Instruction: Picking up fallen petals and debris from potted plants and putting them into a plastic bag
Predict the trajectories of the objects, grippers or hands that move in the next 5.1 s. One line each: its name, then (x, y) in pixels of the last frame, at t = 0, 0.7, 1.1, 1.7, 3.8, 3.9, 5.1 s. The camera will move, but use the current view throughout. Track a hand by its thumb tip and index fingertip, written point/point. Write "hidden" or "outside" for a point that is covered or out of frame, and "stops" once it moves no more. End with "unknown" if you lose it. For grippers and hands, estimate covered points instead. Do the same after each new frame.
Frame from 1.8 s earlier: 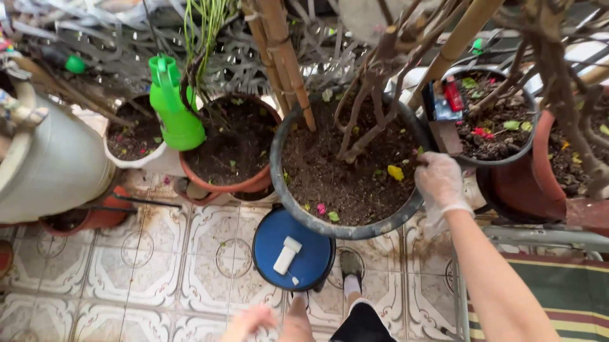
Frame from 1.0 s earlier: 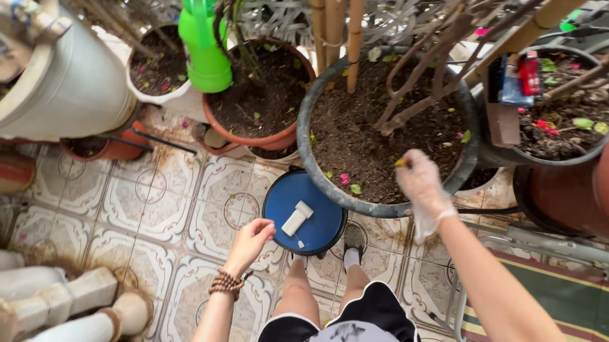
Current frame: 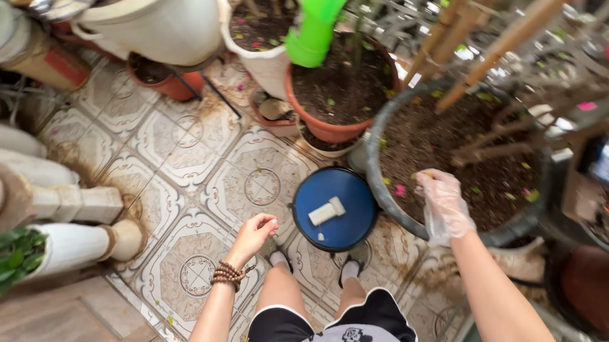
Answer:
yellow leaf with plant debris: (416, 176) (75, 101) outside outside outside outside hidden
left hand: (275, 221)/(277, 219) (65, 189)/(77, 187) outside outside outside outside unknown
right hand: (412, 175)/(413, 174) (97, 96)/(100, 101) outside/(2, 51) outside outside outside unknown

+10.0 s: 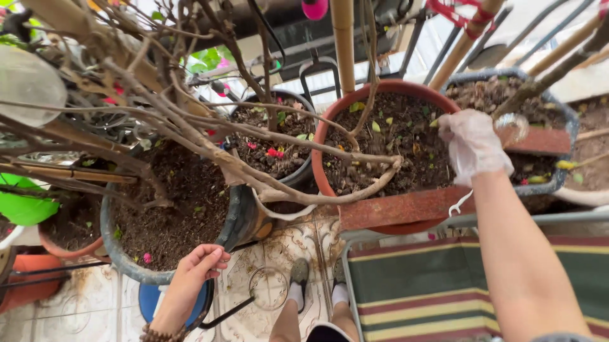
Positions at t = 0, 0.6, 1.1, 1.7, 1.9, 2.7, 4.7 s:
bunch of pale green leaves and debris: (436, 123) (299, 208) outside outside outside outside hidden
left hand: (217, 253)/(224, 254) (121, 333)/(130, 332) outside outside outside outside outside
right hand: (439, 120)/(442, 113) (308, 213)/(316, 236) outside outside outside outside outside

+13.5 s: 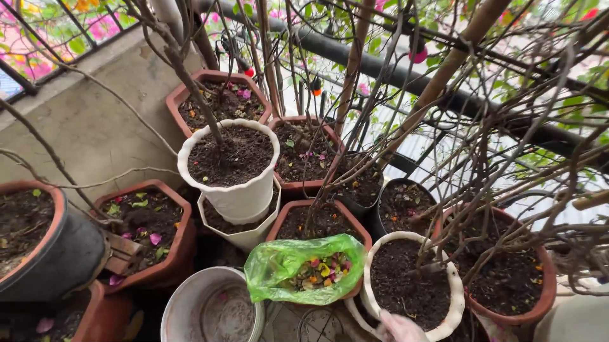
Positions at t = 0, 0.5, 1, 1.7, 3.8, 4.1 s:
green plastic bag: (304, 270) (304, 270) (311, 260) (306, 264) hidden outside
clump of dark dry debris: hidden hidden hidden (383, 203) outside outside
left hand: (85, 333)/(84, 294) (233, 303)/(227, 286) (263, 245)/(263, 242) (268, 253)/(267, 246) unknown
right hand: (381, 307)/(381, 333) (372, 223)/(366, 230) (388, 206)/(391, 203) (386, 208)/(389, 206) outside outside

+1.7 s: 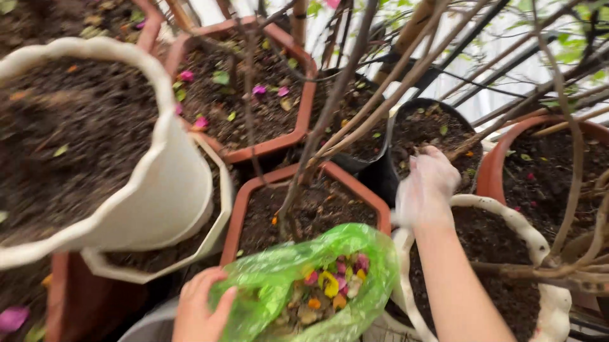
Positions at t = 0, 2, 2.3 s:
clump of dark dry debris: (419, 152) outside outside
right hand: (425, 162)/(430, 156) outside outside

